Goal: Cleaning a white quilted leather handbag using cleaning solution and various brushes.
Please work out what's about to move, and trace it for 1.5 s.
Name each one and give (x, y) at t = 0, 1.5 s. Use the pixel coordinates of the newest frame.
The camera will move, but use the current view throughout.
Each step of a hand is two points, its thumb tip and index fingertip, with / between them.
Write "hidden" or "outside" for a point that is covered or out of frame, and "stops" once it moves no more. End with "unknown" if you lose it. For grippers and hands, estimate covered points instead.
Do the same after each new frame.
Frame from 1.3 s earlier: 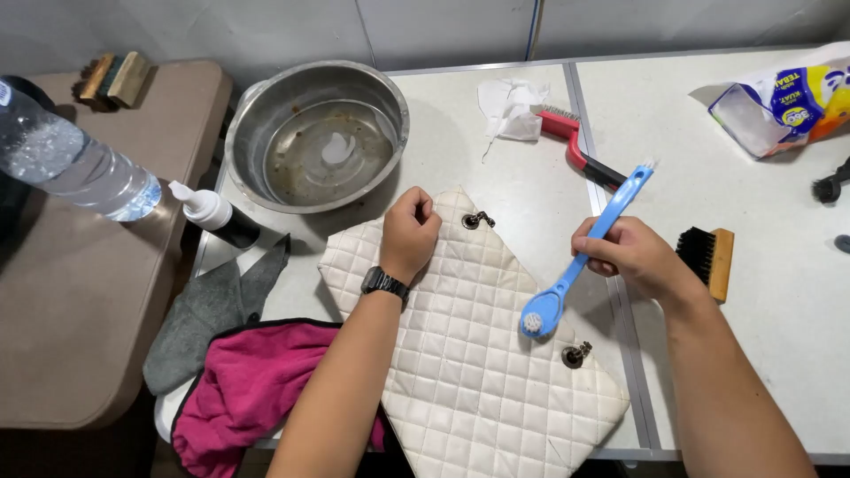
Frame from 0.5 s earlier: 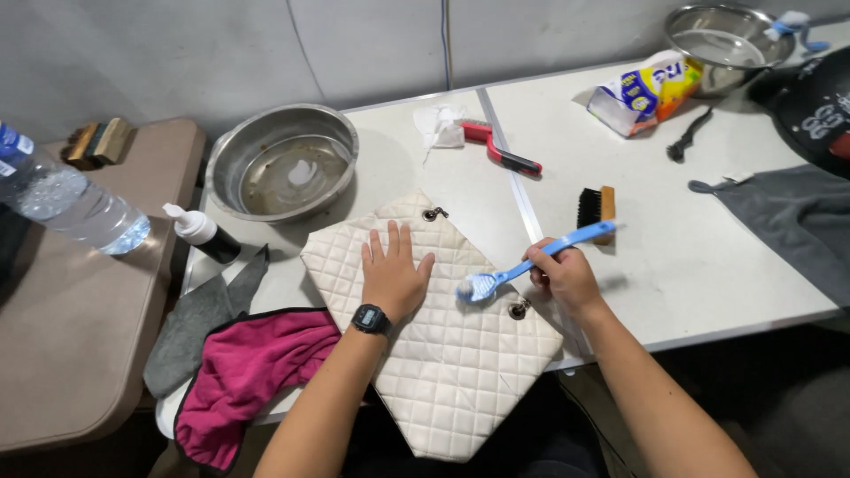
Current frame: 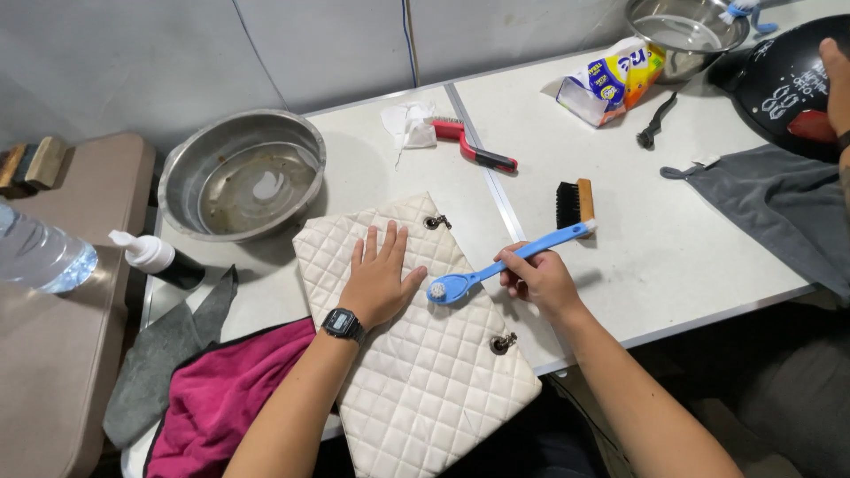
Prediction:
left hand: (428, 266)/(403, 232) (406, 264)/(408, 243)

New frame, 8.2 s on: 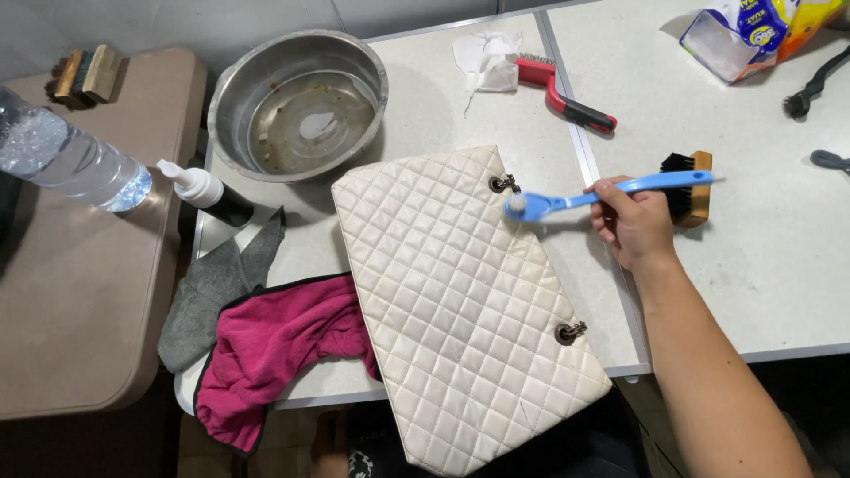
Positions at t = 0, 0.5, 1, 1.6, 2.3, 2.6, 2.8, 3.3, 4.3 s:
right hand: (599, 181)/(593, 189) (593, 179)/(586, 188) (581, 184)/(571, 193) (588, 189)/(578, 196) (582, 194)/(571, 204) (587, 190)/(576, 197) (581, 190)/(569, 198) (581, 189)/(570, 197) (593, 193)/(576, 185)

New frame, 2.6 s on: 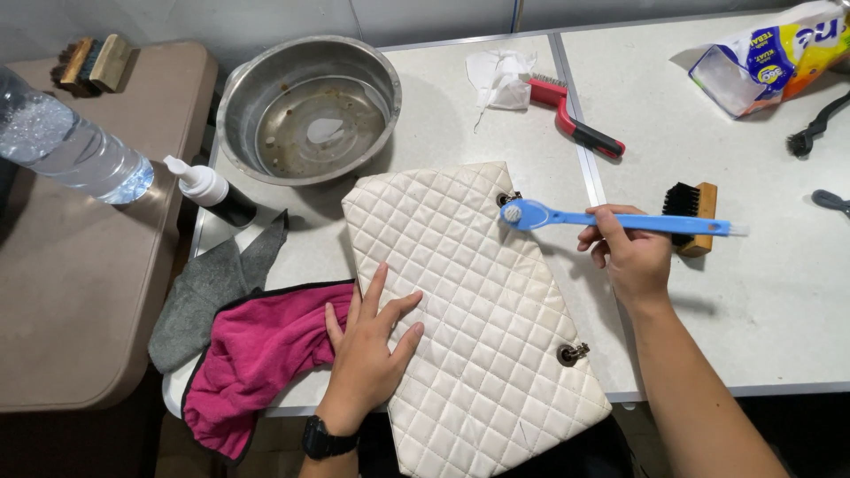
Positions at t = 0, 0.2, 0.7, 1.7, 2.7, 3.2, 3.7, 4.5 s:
blue long-handled brush: (611, 220) (608, 219) (606, 221) (610, 226) (589, 240) (603, 252) (631, 267) (633, 221)
right hand: (594, 214)/(583, 220) (589, 214)/(576, 220) (589, 212)/(577, 219) (600, 217)/(583, 207) (579, 228)/(561, 228) (594, 237)/(583, 252) (584, 252)/(552, 233) (540, 244)/(533, 242)

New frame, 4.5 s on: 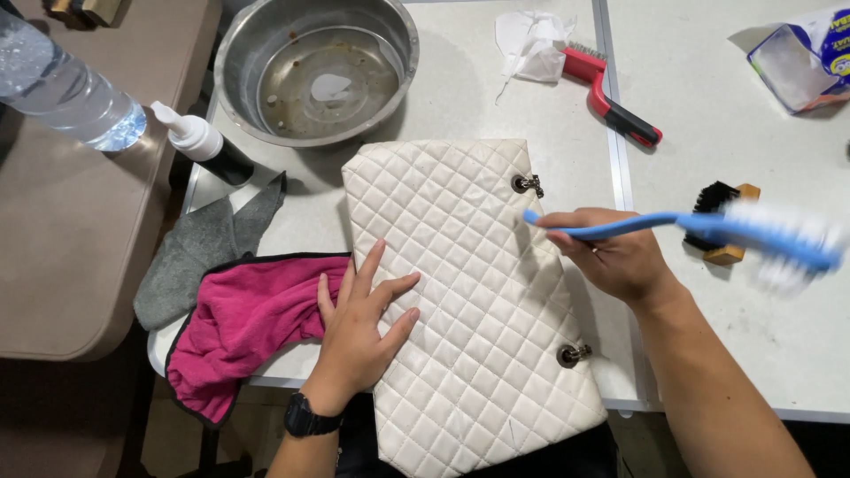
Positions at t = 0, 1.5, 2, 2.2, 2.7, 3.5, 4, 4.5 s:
blue long-handled brush: (661, 220) (645, 161) (666, 196) (668, 192) (665, 167) (644, 173) (655, 172) (673, 161)
right hand: (554, 235)/(546, 232) (558, 229)/(549, 238) (563, 218)/(554, 225) (563, 215)/(554, 224) (565, 222)/(551, 240) (541, 246)/(537, 267) (554, 218)/(556, 242) (563, 218)/(566, 248)

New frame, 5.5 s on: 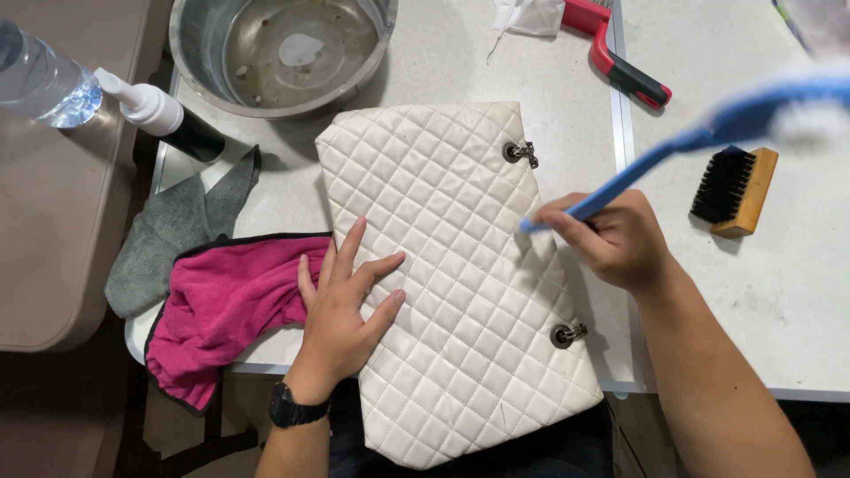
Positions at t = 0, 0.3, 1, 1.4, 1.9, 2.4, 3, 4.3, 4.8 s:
blue long-handled brush: (667, 150) (640, 132) (641, 128) (672, 178) (673, 183) (695, 109) (682, 125) (676, 128) (682, 129)
right hand: (548, 201)/(536, 215) (541, 207)/(531, 218) (548, 199)/(539, 209) (556, 189)/(547, 196) (553, 188)/(543, 196) (567, 157)/(550, 175) (568, 144)/(547, 155) (553, 151)/(537, 173) (552, 164)/(538, 185)

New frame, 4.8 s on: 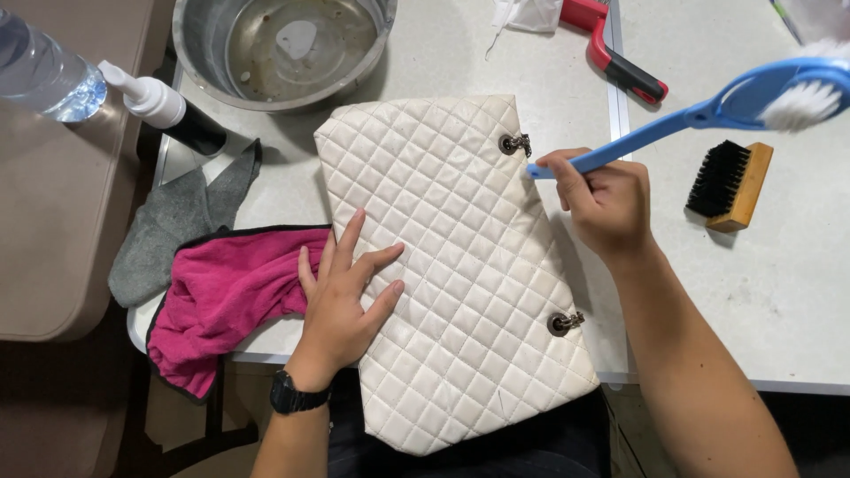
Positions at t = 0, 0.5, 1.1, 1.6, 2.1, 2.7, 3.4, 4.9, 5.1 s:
blue long-handled brush: (677, 122) (667, 131) (655, 121) (636, 123) (642, 113) (578, 154) (625, 241) (666, 274) (673, 268)
pink cloth with black trim: (223, 297) (223, 297) (223, 297) (223, 297) (223, 297) (223, 297) (223, 297) (275, 278) (233, 277)
left hand: (402, 288)/(401, 253) (402, 288)/(402, 253) (402, 288)/(402, 254) (401, 288)/(401, 254) (401, 287)/(400, 253) (401, 286)/(404, 253) (401, 291)/(406, 256) (249, 279)/(230, 252) (136, 261)/(147, 251)
right hand: (549, 158)/(536, 179) (551, 164)/(543, 186) (534, 195)/(531, 218) (540, 198)/(533, 220) (553, 194)/(545, 220) (584, 203)/(562, 164) (648, 256)/(609, 226) (685, 285)/(659, 263) (692, 282)/(669, 252)

